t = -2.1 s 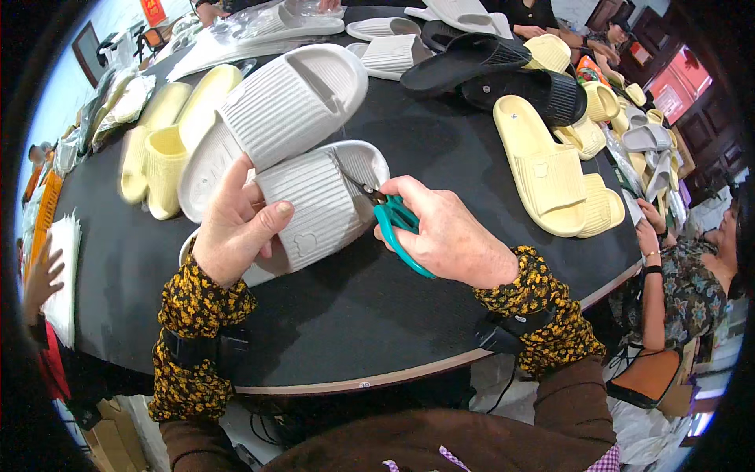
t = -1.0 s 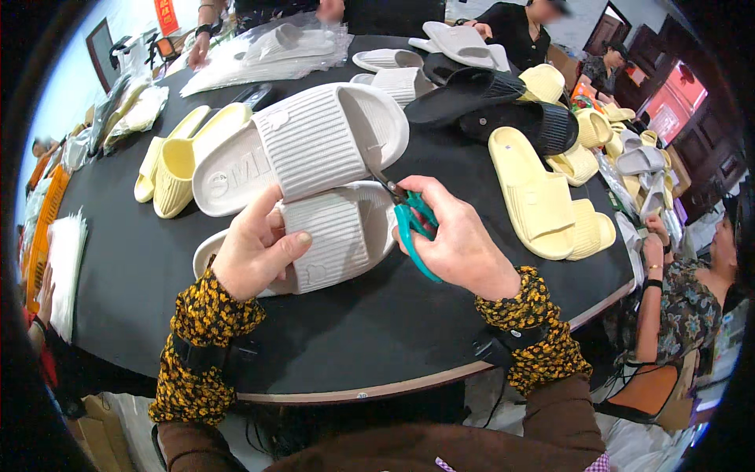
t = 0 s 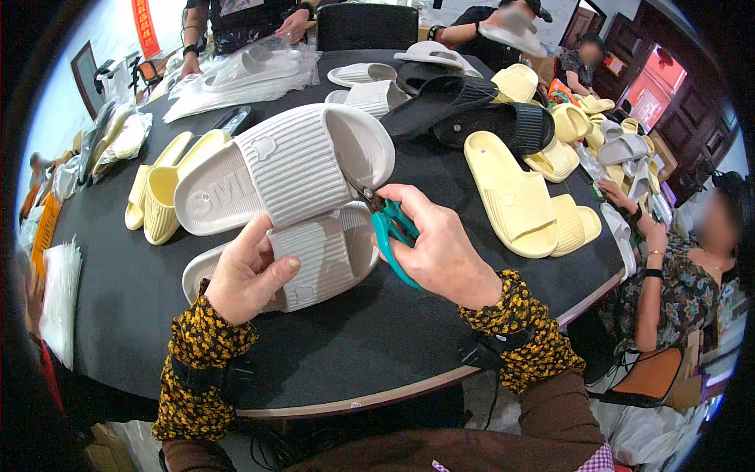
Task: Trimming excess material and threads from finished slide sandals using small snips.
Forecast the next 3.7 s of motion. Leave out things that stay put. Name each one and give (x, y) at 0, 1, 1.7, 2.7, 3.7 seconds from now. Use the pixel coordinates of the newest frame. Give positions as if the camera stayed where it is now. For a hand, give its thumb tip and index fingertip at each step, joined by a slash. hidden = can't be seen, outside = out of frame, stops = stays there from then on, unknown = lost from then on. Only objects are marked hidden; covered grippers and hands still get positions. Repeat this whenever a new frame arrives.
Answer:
teal-handled snips: (388, 219) (406, 207) (405, 205) (400, 211) (370, 248)
pair of light grey slide sandals: (290, 210) (296, 212) (296, 213) (298, 205) (260, 187)
left hand: (295, 261)/(292, 211) (307, 276)/(305, 227) (305, 276)/(304, 229) (284, 256)/(275, 205) (251, 220)/(232, 179)
right hand: (383, 231)/(385, 193) (395, 223)/(400, 181) (393, 219)/(401, 180) (388, 230)/(394, 184) (377, 263)/(371, 227)

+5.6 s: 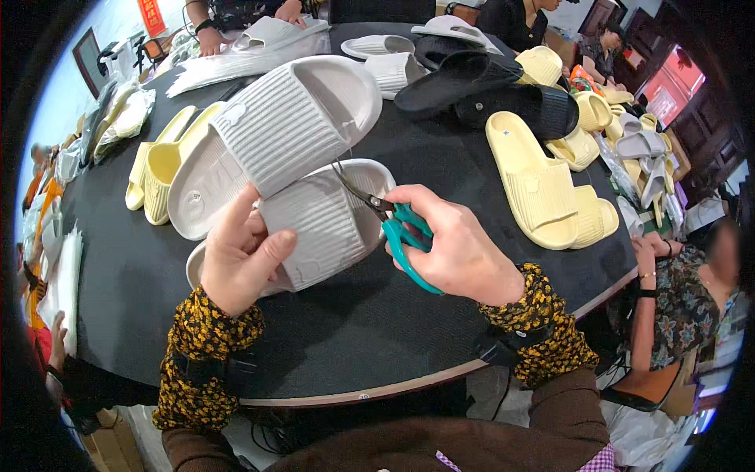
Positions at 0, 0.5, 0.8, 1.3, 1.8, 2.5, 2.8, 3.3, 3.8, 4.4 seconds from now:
teal-handled snips: (398, 224) (398, 228) (400, 228) (401, 225) (399, 224) (407, 207) (412, 207) (408, 209) (403, 199) (417, 164)
pair of light grey slide sandals: (289, 177) (287, 178) (289, 182) (289, 178) (283, 175) (288, 180) (293, 179) (291, 178) (287, 185) (276, 169)
left hand: (288, 233)/(264, 175) (284, 233)/(260, 176) (289, 240)/(271, 177) (285, 234)/(267, 175) (277, 224)/(256, 172) (282, 229)/(265, 174) (284, 233)/(269, 178) (280, 232)/(267, 175) (261, 232)/(247, 178) (250, 207)/(238, 161)
right hand: (397, 240)/(394, 201) (403, 241)/(401, 200) (402, 241)/(401, 203) (402, 239)/(401, 203) (401, 239)/(400, 201) (404, 224)/(407, 184) (411, 223)/(415, 182) (408, 222)/(410, 186) (400, 211)/(410, 177) (407, 169)/(415, 150)

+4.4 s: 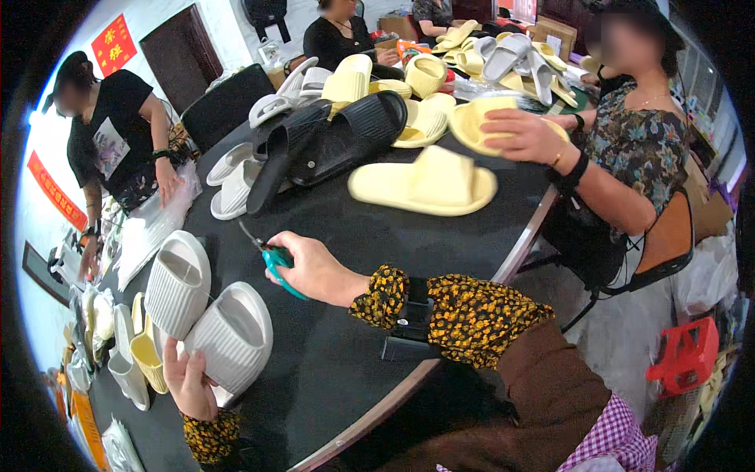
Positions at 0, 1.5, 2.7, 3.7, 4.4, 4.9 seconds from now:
teal-handled snips: (275, 257) (286, 311) (286, 307) (285, 304) (279, 274) (281, 279)
pair of light grey slide sandals: (203, 316) (388, 194) stops
pair of light grey slide sandals: hidden (119, 362) (121, 358) (96, 352) (163, 332) (126, 362)
left hand: (195, 352)/(177, 326) (137, 342)/(130, 332) (141, 368)/(130, 354) (52, 317)/(61, 322) (118, 301)/(127, 303) (101, 363)/(106, 363)
right hand: (269, 267)/(269, 247) (288, 328)/(283, 316) (290, 324)/(282, 314) (284, 321)/(281, 309) (273, 290)/(272, 278) (278, 297)/(276, 284)

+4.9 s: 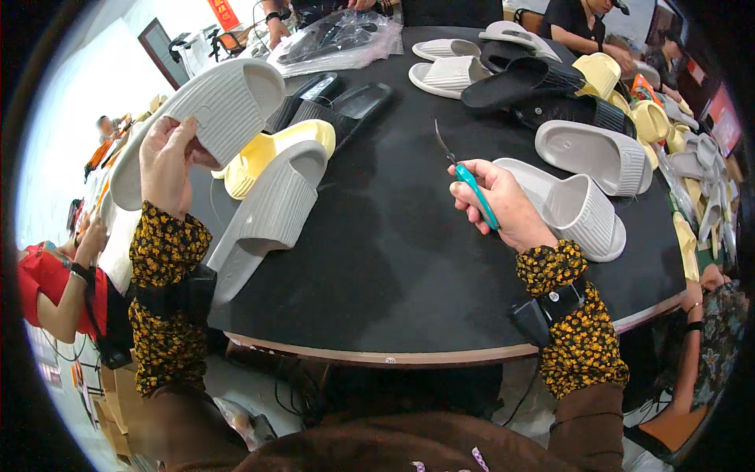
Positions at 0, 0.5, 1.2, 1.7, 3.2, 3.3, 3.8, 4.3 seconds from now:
teal-handled snips: (465, 176) (463, 176) (461, 173) (484, 159) (504, 144) (499, 146) (444, 201) (436, 219)
pair of light grey slide sandals: (224, 136) (242, 184) (200, 61) (354, 145) (378, 150) (361, 141) (340, 161) (328, 153)
left hand: (194, 119)/(199, 123) (196, 170)/(202, 176) (96, 101)/(122, 82) (313, 107)/(315, 111) (371, 167)/(366, 137) (361, 161)/(354, 126) (334, 178)/(330, 136) (323, 179)/(314, 133)
right hand: (453, 188)/(451, 176) (452, 189)/(450, 176) (450, 184)/(450, 173) (470, 162)/(470, 153) (485, 150)/(491, 127) (482, 156)/(489, 129) (433, 220)/(431, 186) (433, 234)/(430, 206)

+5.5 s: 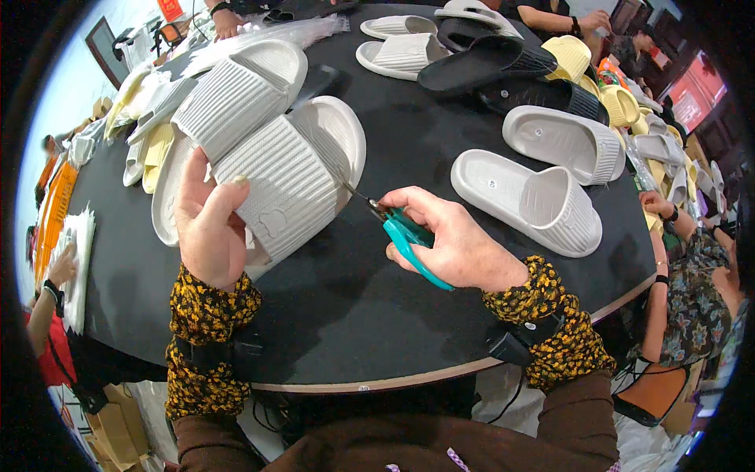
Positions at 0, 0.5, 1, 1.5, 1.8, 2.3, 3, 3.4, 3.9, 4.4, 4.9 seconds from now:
teal-handled snips: (398, 227) (397, 223) (400, 217) (403, 213) (400, 212) (404, 212) (421, 193) (413, 203) (421, 196) stops
pair of light grey slide sandals: (257, 147) (258, 147) (271, 143) (273, 139) (275, 137) (284, 142) (291, 147) (297, 150) (310, 157) stops
left hand: (236, 182)/(223, 127) (236, 183)/(224, 126) (255, 197)/(242, 129) (259, 202)/(241, 128) (267, 202)/(242, 128) (278, 213)/(256, 133) (280, 214)/(262, 136) (281, 226)/(271, 142) (286, 232)/(286, 149) (284, 236)/(288, 151) (285, 242)/(291, 157)
right hand: (392, 251)/(384, 211) (389, 249)/(383, 210) (391, 239)/(389, 200) (392, 236)/(393, 200) (389, 241)/(388, 190) (392, 239)/(393, 189) (405, 216)/(412, 166) (403, 221)/(408, 173) (410, 212)/(418, 166) (410, 206)/(421, 155) (412, 207)/(420, 162)

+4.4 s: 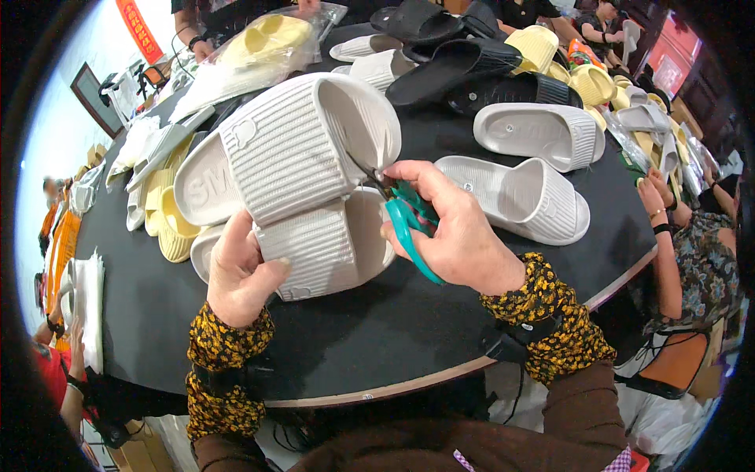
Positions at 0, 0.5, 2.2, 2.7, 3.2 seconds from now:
teal-handled snips: (400, 208) (398, 211) (420, 184) (449, 166) (440, 157)
pair of light grey slide sandals: (295, 195) (295, 191) (283, 199) (291, 206) (311, 202)
left hand: (279, 268)/(272, 190) (281, 274)/(276, 195) (307, 265)/(298, 197) (311, 263)/(302, 197) (290, 263)/(289, 197)
right hand: (389, 226)/(392, 177) (391, 228)/(391, 184) (398, 196)/(405, 153) (421, 175)/(429, 140) (421, 164)/(429, 129)

